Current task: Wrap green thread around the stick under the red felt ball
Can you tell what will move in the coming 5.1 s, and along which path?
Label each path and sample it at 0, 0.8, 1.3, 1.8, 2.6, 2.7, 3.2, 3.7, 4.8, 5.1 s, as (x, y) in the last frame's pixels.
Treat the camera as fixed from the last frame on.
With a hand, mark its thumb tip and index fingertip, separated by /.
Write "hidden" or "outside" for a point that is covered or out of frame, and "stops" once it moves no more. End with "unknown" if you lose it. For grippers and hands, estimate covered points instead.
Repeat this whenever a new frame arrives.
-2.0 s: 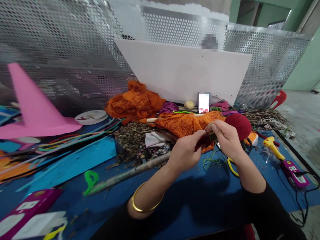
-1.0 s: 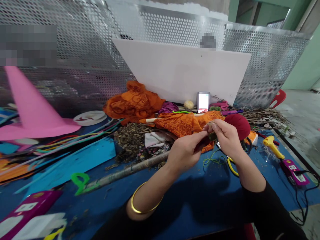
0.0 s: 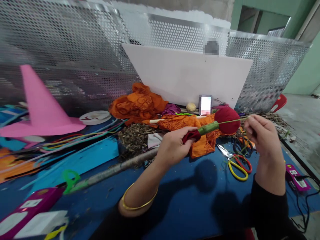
stick with red felt ball: (193, 135) (191, 135) (196, 134) (197, 134) (199, 137) (199, 137) (197, 139) (196, 139) (197, 134) (197, 136)
green thread: (230, 121) (204, 130) (204, 130) (207, 129) (207, 132) (208, 132) (206, 133) (206, 133) (207, 131) (209, 130)
left hand: (193, 139)/(198, 130) (194, 139)/(195, 130) (200, 139)/(203, 129) (200, 139)/(202, 129) (207, 138)/(204, 125) (206, 138)/(203, 130) (201, 145)/(199, 146) (203, 141)/(197, 146) (201, 137)/(202, 133) (200, 139)/(200, 139)
right hand: (246, 117)/(244, 127) (200, 139)/(200, 146) (217, 126)/(215, 140) (218, 124)/(217, 131) (208, 127)/(206, 128) (208, 128)/(206, 130) (208, 126)/(206, 132) (208, 127)/(206, 134) (213, 129)/(209, 137) (205, 131)/(202, 143)

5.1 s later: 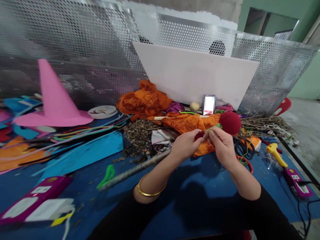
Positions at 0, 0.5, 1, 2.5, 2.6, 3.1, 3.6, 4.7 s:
stick with red felt ball: (200, 135) (204, 141) (208, 143) (195, 138) (191, 135) (192, 131) (199, 134) (202, 140)
green thread: (213, 129) (218, 143) (223, 157) (211, 133) (207, 129) (204, 124) (210, 128) (217, 155)
left hand: (203, 138)/(202, 138) (208, 144)/(205, 143) (205, 145)/(203, 142) (203, 144)/(200, 138) (200, 140)/(195, 134) (200, 136)/(199, 132) (205, 138)/(206, 132) (207, 143)/(207, 139)
right hand: (209, 131)/(205, 142) (211, 129)/(206, 138) (212, 126)/(206, 132) (220, 131)/(220, 125) (211, 133)/(205, 129) (210, 140)/(205, 149) (214, 130)/(213, 142) (210, 132)/(209, 143)

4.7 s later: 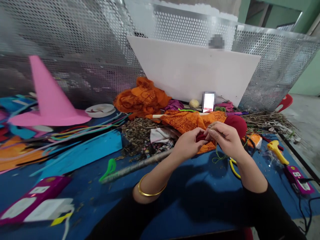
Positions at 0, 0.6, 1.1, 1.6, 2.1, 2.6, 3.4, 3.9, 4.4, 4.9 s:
stick with red felt ball: (202, 138) (206, 140) (209, 141) (198, 132) (197, 135) (193, 128) (201, 131) (201, 135) (204, 139) (208, 141)
green thread: (218, 153) (218, 154) (220, 154) (222, 122) (214, 129) (204, 120) (210, 127) (212, 149) (214, 151) (217, 154)
left hand: (207, 141)/(207, 137) (204, 142)/(204, 137) (210, 142)/(212, 137) (199, 134)/(201, 130) (202, 140)/(202, 134) (199, 131)/(198, 126) (205, 135)/(208, 130) (203, 138)/(206, 135) (205, 141)/(207, 137) (204, 144)/(208, 136)
right hand: (209, 130)/(209, 141) (214, 123)/(215, 131) (214, 123)/(216, 132) (234, 117)/(234, 124) (228, 120)/(232, 119) (209, 136)/(205, 144) (212, 128)/(213, 137) (212, 131)/(210, 139) (210, 127)/(209, 135) (213, 123)/(213, 132)

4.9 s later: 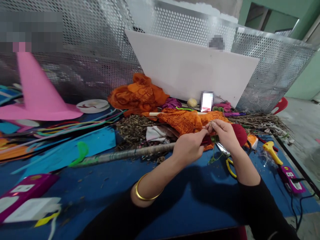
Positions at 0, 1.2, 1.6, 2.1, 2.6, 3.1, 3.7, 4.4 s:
stick with red felt ball: (205, 141) (196, 139) (192, 134) (188, 128) (193, 130) (194, 131) (197, 137) (202, 137)
green thread: (214, 153) (224, 124) (211, 128) (200, 119) (204, 124) (206, 127) (210, 145) (212, 138)
left hand: (201, 144)/(205, 136) (200, 144)/(203, 138) (197, 140)/(198, 133) (193, 132)/(192, 126) (199, 132)/(199, 129) (201, 136)/(201, 131) (204, 140)/(202, 137) (204, 140)/(200, 135)
right hand: (211, 123)/(211, 132) (243, 111)/(242, 118) (212, 128)/(210, 125) (208, 134)/(202, 143) (214, 126)/(215, 139) (208, 130)/(206, 143) (207, 129)/(206, 139) (209, 124)/(208, 133)

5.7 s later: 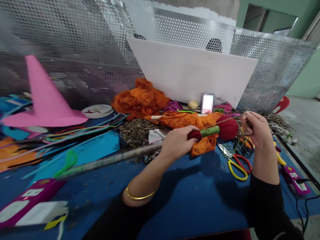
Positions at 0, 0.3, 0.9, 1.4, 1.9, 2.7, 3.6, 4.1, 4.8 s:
stick with red felt ball: (195, 135) (197, 141) (189, 129) (197, 132) (199, 133) (203, 141) (207, 143) (198, 137) (192, 133)
green thread: (225, 120) (221, 130) (203, 121) (208, 126) (210, 127) (214, 142) (218, 142) (228, 121) (207, 126)
left hand: (196, 138)/(198, 133) (201, 147)/(203, 140) (196, 134)/(193, 129) (203, 137)/(204, 127) (203, 138)/(205, 131) (203, 144)/(205, 139) (206, 144)/(209, 141) (196, 141)/(201, 135) (196, 139)/(197, 129)
right hand: (245, 113)/(244, 120) (238, 115)/(239, 121) (208, 132)/(206, 142) (214, 125)/(216, 138) (210, 130)/(209, 142) (208, 127)/(207, 135) (210, 123)/(211, 130) (245, 114)/(245, 120) (201, 139)/(198, 139)

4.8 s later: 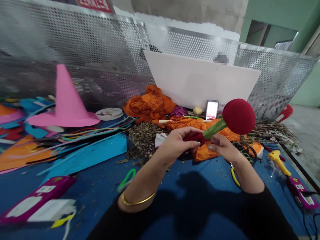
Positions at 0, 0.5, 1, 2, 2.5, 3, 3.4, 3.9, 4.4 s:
left hand: (202, 144)/(202, 135) (203, 141)/(204, 132) (207, 142)/(209, 134) (200, 133)/(204, 136) (217, 142)/(208, 124) (204, 145)/(204, 147) (208, 148)/(203, 148) (207, 146)/(201, 149) (210, 145)/(205, 147)
right hand: (207, 145)/(203, 145) (221, 134)/(219, 147) (222, 130)/(222, 144) (217, 130)/(218, 132) (215, 131)/(217, 133) (211, 134)/(214, 135) (210, 134)/(213, 136) (211, 134)/(214, 136) (215, 133)/(215, 134)

